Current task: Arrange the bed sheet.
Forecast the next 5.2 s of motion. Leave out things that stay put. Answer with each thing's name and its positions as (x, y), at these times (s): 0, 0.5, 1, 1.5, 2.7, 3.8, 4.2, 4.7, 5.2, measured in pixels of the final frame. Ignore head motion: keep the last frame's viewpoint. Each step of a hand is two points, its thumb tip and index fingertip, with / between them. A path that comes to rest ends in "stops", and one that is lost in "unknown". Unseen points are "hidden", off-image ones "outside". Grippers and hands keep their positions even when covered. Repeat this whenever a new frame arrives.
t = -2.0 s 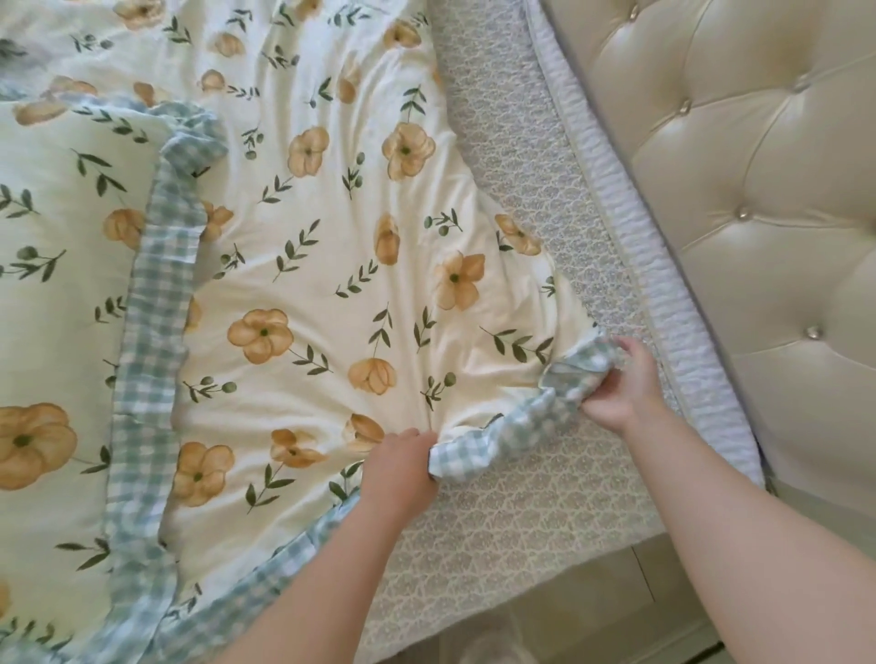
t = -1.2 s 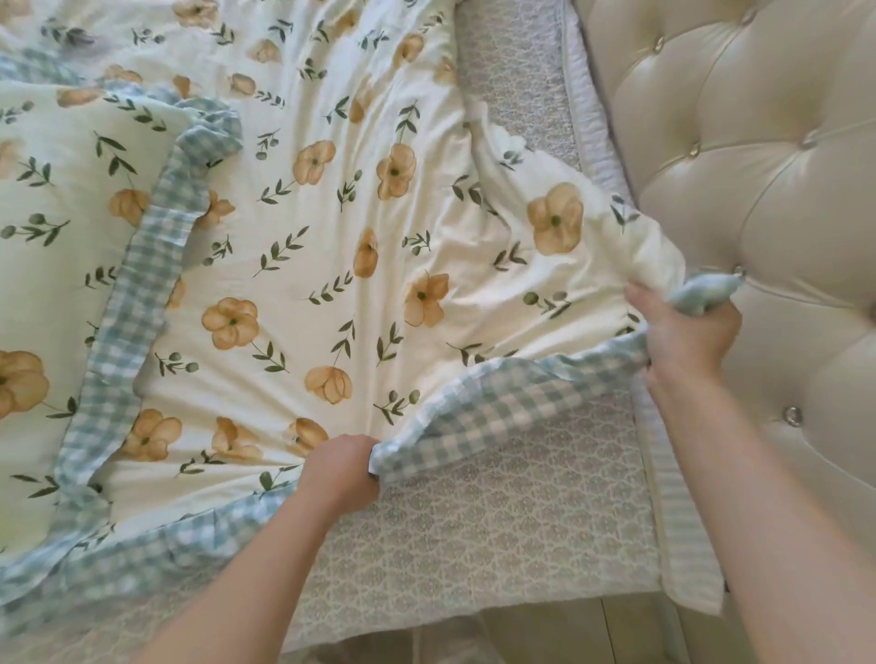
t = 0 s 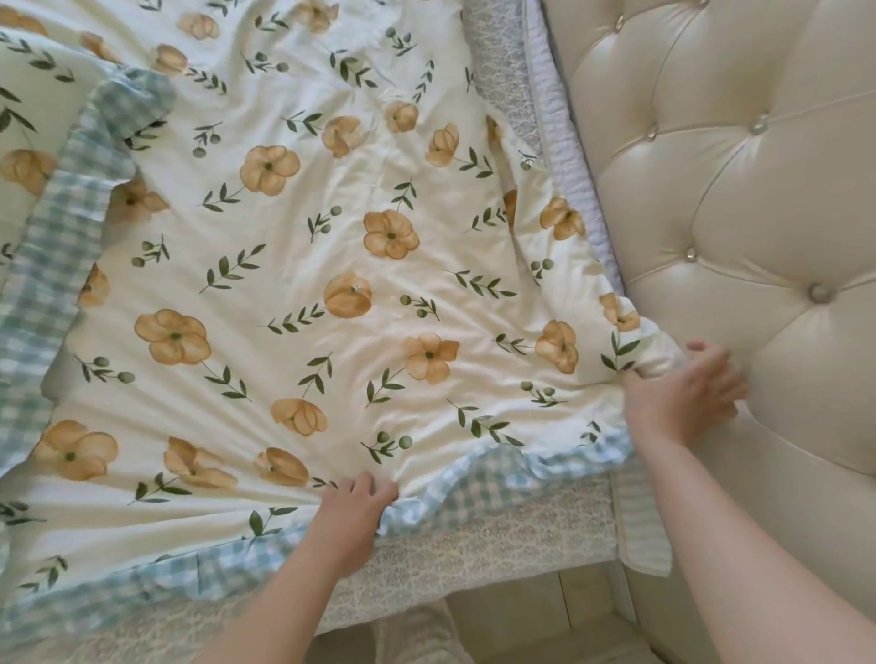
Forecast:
floral bed sheet with checked trim: (335, 260) (340, 242) (383, 208) (364, 203) (361, 132) (316, 94) (318, 98) (292, 81) (292, 81)
left hand: (356, 523)/(393, 487) (465, 472)/(445, 490) (465, 366)/(475, 332) (438, 348)/(455, 314) (402, 226)/(398, 191) (387, 101)/(383, 69) (388, 106)/(383, 71) (385, 102)/(381, 69) (399, 125)/(396, 100)
right hand: (638, 374)/(691, 354) (537, 307)/(557, 285) (690, 253)/(650, 208) (588, 317)/(614, 286) (465, 196)/(457, 166) outside outside (460, 58)/(455, 9) (533, 142)/(541, 113)

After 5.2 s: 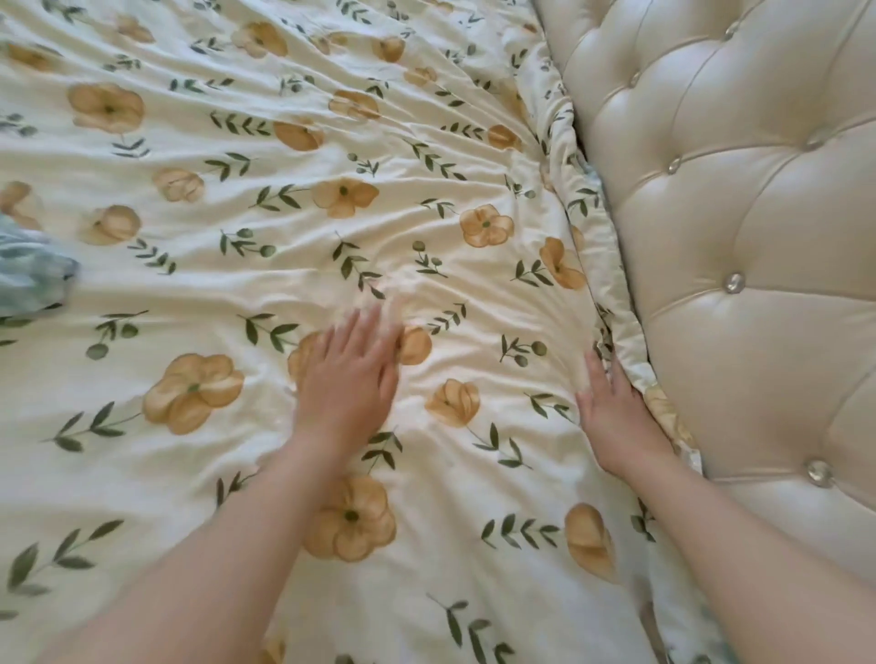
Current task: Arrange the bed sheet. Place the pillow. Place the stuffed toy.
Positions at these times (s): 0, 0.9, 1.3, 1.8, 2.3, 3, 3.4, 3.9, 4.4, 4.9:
floral pillow with checked ruffle: (27, 274) (27, 274) (27, 274) outside outside (238, 419) (520, 342) (511, 387) (282, 386) (282, 386)
left hand: (395, 353)/(399, 314) outside unknown
right hand: (584, 388)/(594, 347) outside outside outside outside (264, 474)/(420, 374) (680, 295)/(700, 265) (644, 411)/(657, 355) (348, 507)/(356, 438) outside

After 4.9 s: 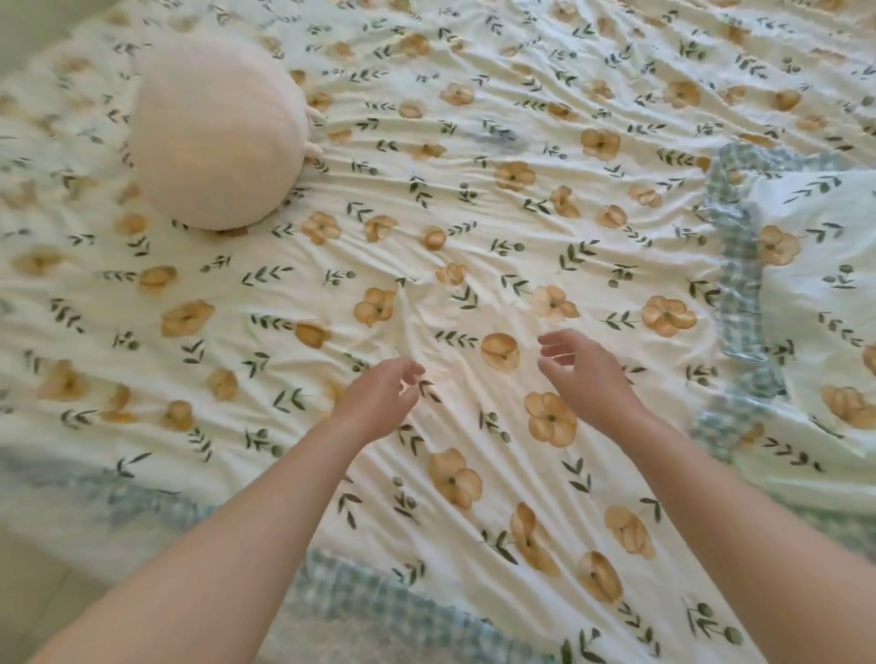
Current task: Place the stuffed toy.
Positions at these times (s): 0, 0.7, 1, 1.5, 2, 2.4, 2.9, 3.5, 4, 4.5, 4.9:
round pink plush pig: (219, 130) (219, 130) (219, 130) (225, 132) (234, 184) (301, 231) (368, 350) (357, 326) (405, 327) (790, 338) outside
left hand: (417, 383)/(423, 371) (156, 290)/(156, 255) (186, 238)/(171, 185) (182, 185)/(195, 180) (146, 158)/(162, 161) (163, 158)/(201, 162) (249, 259)/(263, 262) (259, 266)/(267, 248) (315, 283)/(316, 290) (690, 369)/(678, 374) outside
right hand: (542, 355)/(538, 338) (298, 272)/(303, 255) (256, 238)/(269, 228) (237, 223)/(251, 223) (282, 209)/(302, 223) (427, 256)/(452, 271) (457, 351)/(468, 374) (386, 339)/(390, 386) (454, 322)/(501, 328) outside outside

